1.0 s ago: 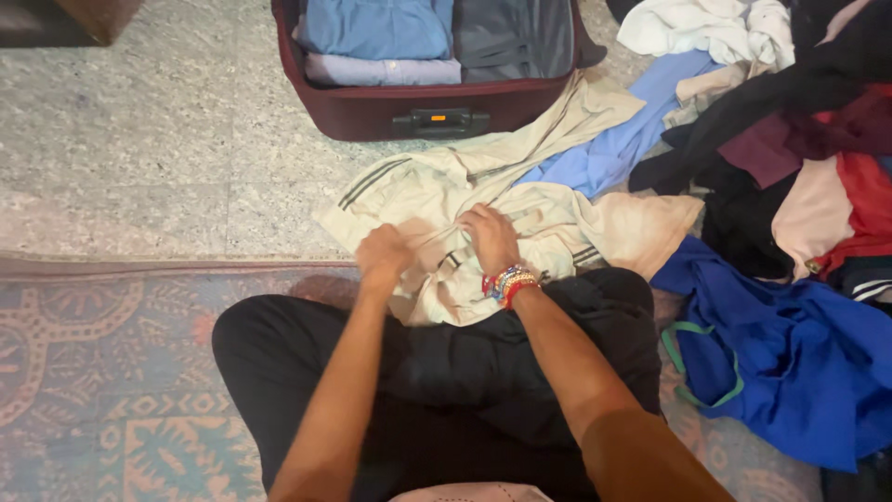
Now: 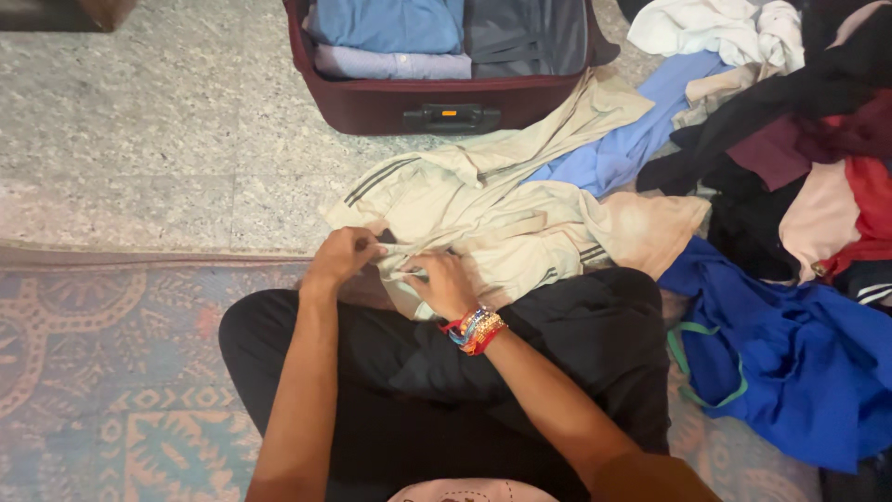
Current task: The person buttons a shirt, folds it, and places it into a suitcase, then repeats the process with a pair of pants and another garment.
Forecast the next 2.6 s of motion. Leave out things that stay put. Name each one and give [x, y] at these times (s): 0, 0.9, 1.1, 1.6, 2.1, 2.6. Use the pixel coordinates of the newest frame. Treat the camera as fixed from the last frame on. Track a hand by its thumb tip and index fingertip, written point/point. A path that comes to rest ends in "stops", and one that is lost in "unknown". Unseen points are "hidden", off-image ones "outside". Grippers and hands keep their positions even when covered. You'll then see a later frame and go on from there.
left hand: [384, 249]/[377, 247] [397, 253]/[396, 249] stops
right hand: [405, 276]/[406, 269] [415, 257]/[408, 250] [408, 263]/[404, 251] [409, 257]/[409, 251] [407, 257]/[407, 235] [406, 255]/[415, 252]

